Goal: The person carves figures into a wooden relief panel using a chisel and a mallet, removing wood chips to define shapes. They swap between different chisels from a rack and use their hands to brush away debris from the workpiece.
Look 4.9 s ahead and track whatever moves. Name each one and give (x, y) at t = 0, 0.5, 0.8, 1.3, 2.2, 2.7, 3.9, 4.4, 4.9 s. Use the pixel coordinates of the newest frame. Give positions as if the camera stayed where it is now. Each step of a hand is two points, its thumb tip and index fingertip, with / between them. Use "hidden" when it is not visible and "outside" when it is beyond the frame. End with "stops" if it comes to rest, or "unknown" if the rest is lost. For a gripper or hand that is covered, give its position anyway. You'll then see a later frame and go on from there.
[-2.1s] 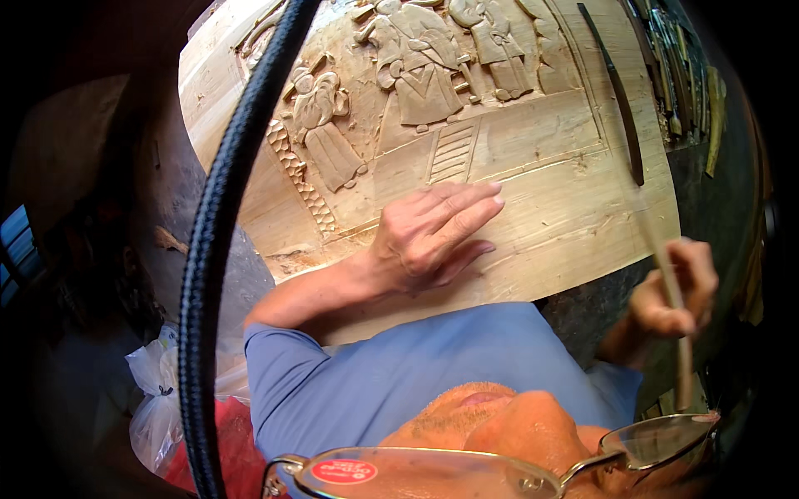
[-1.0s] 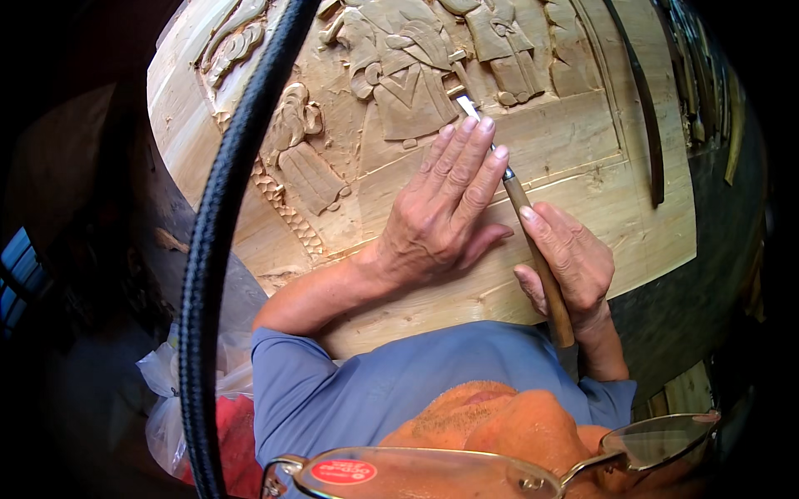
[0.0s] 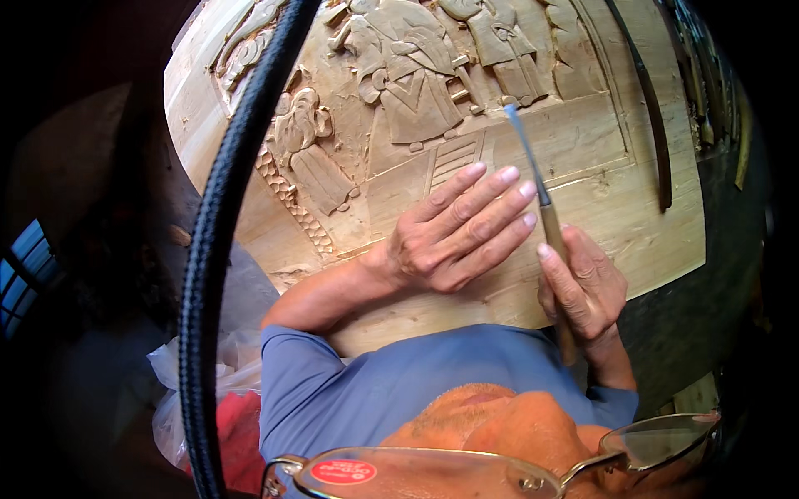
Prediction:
wooden-handled flat chisel: (551, 225) (530, 229) (536, 226) (537, 224) (536, 214) (539, 214) (524, 218) stops
left hand: (507, 236)/(521, 213) (512, 207)/(532, 184) (517, 200)/(534, 180) (520, 194)/(532, 183) (520, 187)/(528, 180) (519, 187)/(529, 177) (511, 187)/(518, 179) (512, 188)/(518, 181) (504, 182)/(511, 176)
right hand: (549, 259)/(540, 248) (517, 277)/(523, 243) (539, 324)/(566, 285) (550, 300)/(558, 272) (561, 289)/(562, 265) (558, 277)/(562, 259) (542, 277)/(540, 256) (540, 277)/(538, 257) (531, 273)/(527, 252)

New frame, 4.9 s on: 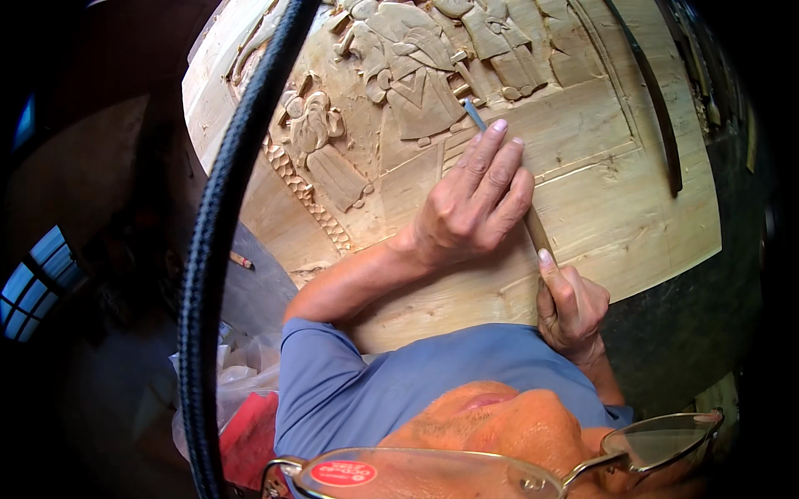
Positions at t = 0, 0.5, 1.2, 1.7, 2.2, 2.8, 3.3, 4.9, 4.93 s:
wooden-handled flat chisel: (531, 215) (533, 214) (531, 215) (528, 212) (539, 230) (551, 224) (551, 220) (577, 207) (573, 210)
left hand: (513, 178)/(519, 170) (516, 178)/(522, 170) (515, 181)/(522, 169) (512, 178)/(520, 164) (524, 203)/(534, 193) (531, 197)/(544, 179) (532, 193)/(538, 181) (541, 210)/(559, 192) (543, 210)/(559, 185)
right hand: (548, 276)/(541, 250) (549, 276)/(544, 251) (545, 278)/(542, 252) (545, 275)/(540, 248) (553, 292)/(563, 260) (566, 296)/(572, 254) (567, 287)/(568, 251) (597, 287)/(607, 250) (595, 286)/(603, 250)

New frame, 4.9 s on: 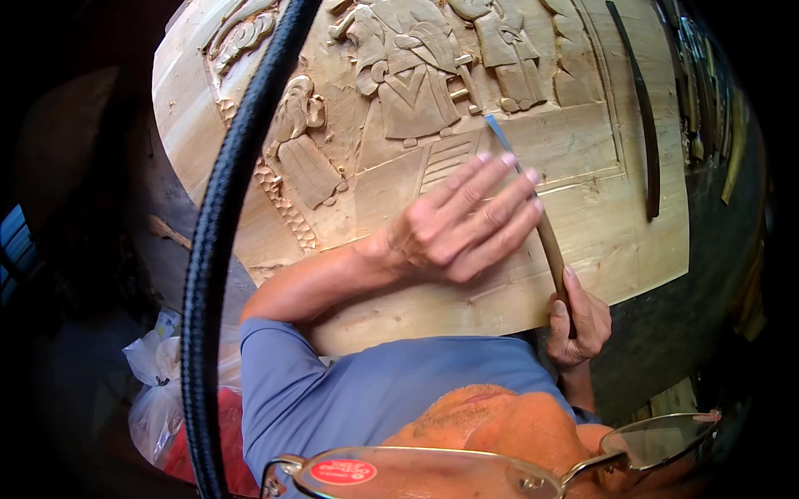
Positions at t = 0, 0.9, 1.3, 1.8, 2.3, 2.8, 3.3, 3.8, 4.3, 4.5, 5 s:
wooden-handled flat chisel: (543, 222) (540, 222) (631, 205) (544, 218) (553, 218) (543, 215) (532, 213) (543, 203) (542, 215) (626, 178) (670, 151)
left hand: (513, 221)/(532, 198) (514, 245)/(535, 181) (521, 280)/(528, 256) (514, 229)/(526, 168) (512, 239)/(530, 188) (514, 242)/(527, 161) (513, 239)/(520, 160) (517, 245)/(537, 168) (514, 236)/(534, 175) (500, 267)/(516, 199) (436, 293)/(434, 255)
right hand: (560, 297)/(571, 263) (556, 287)/(566, 254) (613, 296)/(627, 259) (562, 291)/(571, 256) (573, 295)/(585, 263) (563, 297)/(574, 258) (552, 293)/(559, 254) (554, 288)/(566, 252) (568, 290)/(576, 252) (630, 277)/(640, 235) (669, 229)/(680, 196)

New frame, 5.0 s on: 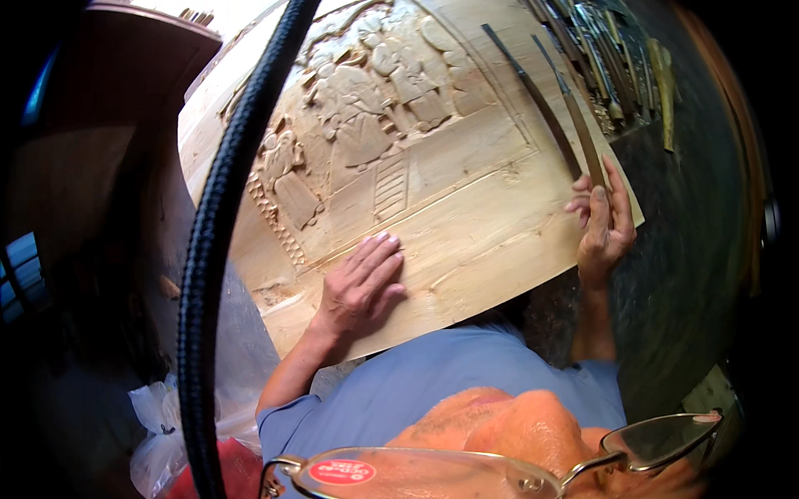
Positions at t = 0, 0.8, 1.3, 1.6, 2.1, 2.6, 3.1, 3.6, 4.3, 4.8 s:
wooden-handled flat chisel: (578, 121) (616, 62) (594, 32) (538, 80) (490, 87) (485, 83) (479, 65) (484, 73) (485, 67) (478, 72)
left hand: (407, 287)/(399, 254) (248, 373)/(248, 373) (296, 364)/(304, 363) (295, 371)/(303, 369) (305, 265)/(279, 249) (524, 111)/(495, 62) (508, 68)/(484, 42) (516, 74)/(489, 52) (512, 69)/(488, 55) (509, 72)/(486, 58)
right hand: (596, 186)/(599, 155) (628, 85)/(624, 69) (641, 77)/(629, 54) (607, 95)/(589, 79) (541, 82)/(524, 70) (543, 68)/(524, 58) (529, 39)/(509, 31) (535, 47)/(516, 39) (539, 44)/(522, 39) (530, 49)/(514, 42)

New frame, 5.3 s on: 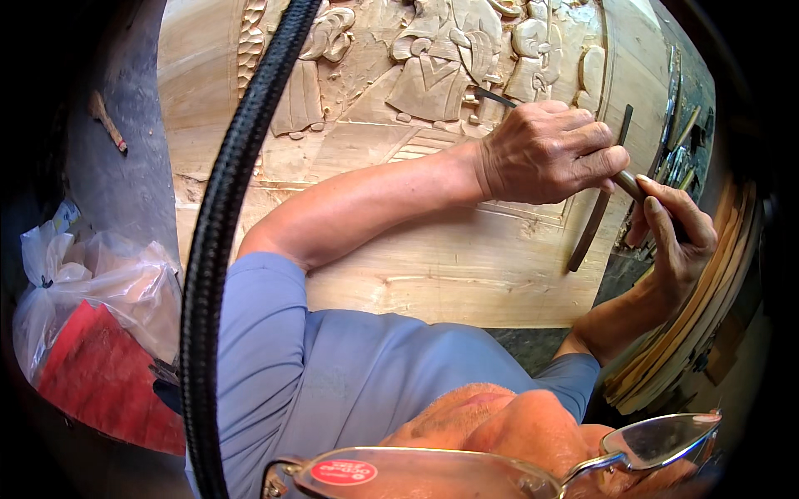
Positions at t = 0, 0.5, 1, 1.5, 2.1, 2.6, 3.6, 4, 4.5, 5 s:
wooden-handled flat chisel: (587, 150) (589, 153) (589, 146) (584, 137) (582, 157) (586, 163) (584, 152) (583, 148) (578, 144) (586, 175)
left hand: (611, 194)/(621, 161) (613, 195)/(614, 159) (619, 189)/(608, 152) (614, 167)/(602, 145) (613, 192)/(605, 159) (608, 203)/(617, 166) (612, 185)/(609, 157) (608, 174)/(600, 153) (606, 165)/(599, 150) (612, 213)/(620, 177)
right hand: (647, 198)/(642, 174) (647, 199)/(640, 177) (643, 187)/(636, 169) (638, 170)/(631, 154) (633, 207)/(635, 180) (639, 213)/(636, 190) (641, 194)/(635, 175) (640, 185)/(632, 170) (636, 178)/(626, 162) (647, 220)/(638, 200)

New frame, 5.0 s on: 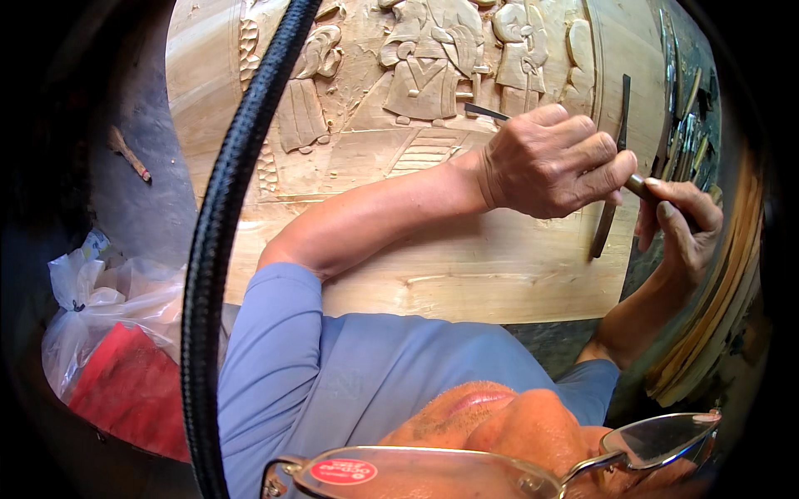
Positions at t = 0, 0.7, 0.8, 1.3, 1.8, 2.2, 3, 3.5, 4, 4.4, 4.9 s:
wooden-handled flat chisel: (589, 157) (582, 142) (581, 142) (583, 139) (579, 119) (590, 151) (582, 138) (581, 121) (580, 137) stops
left hand: (620, 194)/(623, 155) (615, 187)/(598, 152) (614, 185)/(597, 150) (616, 179)/(598, 146) (615, 145)/(596, 129) (617, 184)/(611, 155) (614, 174)/(597, 146) (615, 143)/(591, 129) (612, 182)/(601, 150) (612, 168)/(599, 142) (612, 166)/(599, 140)
right hand: (658, 197)/(646, 176) (647, 190)/(633, 168) (647, 189)/(633, 167) (647, 185)/(636, 165) (640, 150)/(627, 134) (646, 212)/(641, 187) (645, 180)/(631, 165) (644, 150)/(626, 136) (646, 189)/(632, 166) (647, 179)/(630, 159) (649, 177)/(631, 158)

